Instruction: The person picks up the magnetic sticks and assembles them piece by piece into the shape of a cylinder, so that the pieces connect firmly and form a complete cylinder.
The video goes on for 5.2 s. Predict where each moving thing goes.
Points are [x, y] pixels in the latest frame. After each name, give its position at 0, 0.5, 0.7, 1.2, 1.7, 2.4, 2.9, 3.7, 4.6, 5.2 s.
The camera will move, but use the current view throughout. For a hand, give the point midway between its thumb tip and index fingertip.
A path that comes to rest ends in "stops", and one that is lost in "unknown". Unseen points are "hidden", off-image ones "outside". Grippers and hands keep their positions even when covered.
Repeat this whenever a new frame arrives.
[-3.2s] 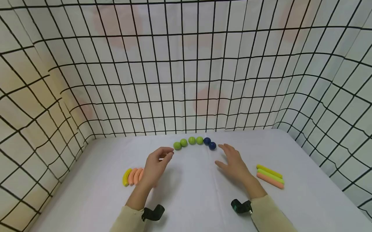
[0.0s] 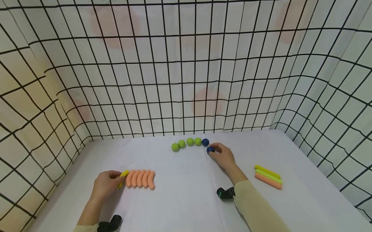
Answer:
yellow curved magnetic stick: [123, 177] [122, 174] [126, 170] [148, 159] [169, 156] [186, 162] [189, 164] [190, 167] [189, 170] [190, 167]
dark blue magnetic ball: [210, 150] [209, 154] [208, 155] [208, 157] [207, 159] [203, 162] [200, 163] [200, 159] [188, 157] [183, 156]
left hand: [125, 177] [127, 173] [130, 170] [152, 158] [173, 156] [189, 162] [192, 163] [194, 162] [192, 157] [188, 156]
right hand: [213, 148] [211, 153] [210, 153] [210, 155] [209, 158] [205, 160] [202, 161] [204, 158] [199, 163] [198, 166]

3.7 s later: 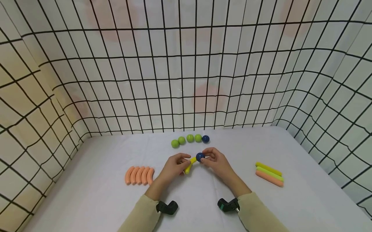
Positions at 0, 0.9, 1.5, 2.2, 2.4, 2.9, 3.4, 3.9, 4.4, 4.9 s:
yellow curved magnetic stick: [189, 165] [189, 167] [190, 165] [201, 158] [201, 160] [202, 160] [203, 161] [206, 160] stops
dark blue magnetic ball: [200, 157] [188, 154] [183, 154] [188, 158] [189, 160] [190, 162] [192, 164] stops
left hand: [194, 159] [192, 154] [188, 153] [191, 156] [193, 158] [194, 161] [194, 162] [191, 157] [175, 154] [150, 152]
right hand: [204, 156] [199, 160] [198, 164] [207, 152] [207, 151] [207, 152] [207, 153] stops

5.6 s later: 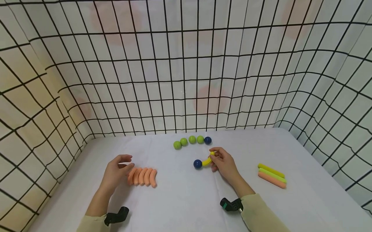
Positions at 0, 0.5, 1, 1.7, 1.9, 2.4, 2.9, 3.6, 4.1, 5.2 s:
peach curved magnetic stick: [131, 177] [131, 177] [131, 176] [130, 175] [129, 175] [128, 174] [127, 172] [126, 165] [135, 160] [172, 155]
left hand: [136, 160] [135, 167] [135, 169] [135, 170] [136, 170] [135, 169] [132, 168] [130, 159] [141, 153] [175, 148]

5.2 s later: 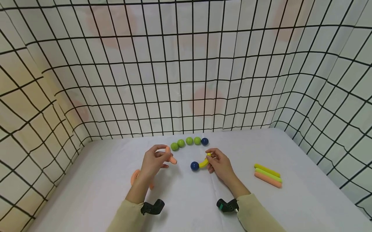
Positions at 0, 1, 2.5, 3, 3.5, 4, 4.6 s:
yellow curved magnetic stick: [206, 162] [205, 162] [204, 157] [206, 156] [205, 155] [205, 155] [201, 154]
dark blue magnetic ball: [195, 166] [194, 167] [197, 166] [200, 167] [202, 167] stops
peach curved magnetic stick: [170, 157] [180, 162] [184, 166] [187, 169] [191, 172] [193, 174] [197, 176]
left hand: [172, 150] [181, 156] [184, 160] [187, 163] [189, 167] [192, 171] [194, 175]

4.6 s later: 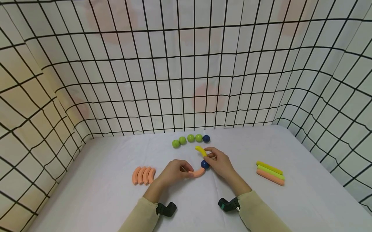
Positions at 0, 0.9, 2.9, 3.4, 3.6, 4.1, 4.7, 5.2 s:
green magnetic ball: [176, 144] [176, 144] [176, 144] [176, 143] [177, 144] [178, 148] [180, 152] [182, 155]
left hand: [196, 173] [197, 174] [181, 143] [180, 142] [180, 143] [181, 147] [184, 151] [186, 155]

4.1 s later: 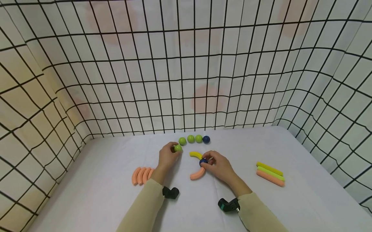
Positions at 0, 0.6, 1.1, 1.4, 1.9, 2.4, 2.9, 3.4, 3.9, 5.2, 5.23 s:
peach curved magnetic stick: [199, 175] [201, 177] stops
green magnetic ball: [178, 149] [180, 153] [182, 156] [184, 157] [185, 157] [185, 157] [186, 158] stops
left hand: [181, 148] [184, 152] [186, 155] [188, 156] [189, 157] [189, 157] [190, 158] [190, 157] [190, 157] [187, 153] [187, 152]

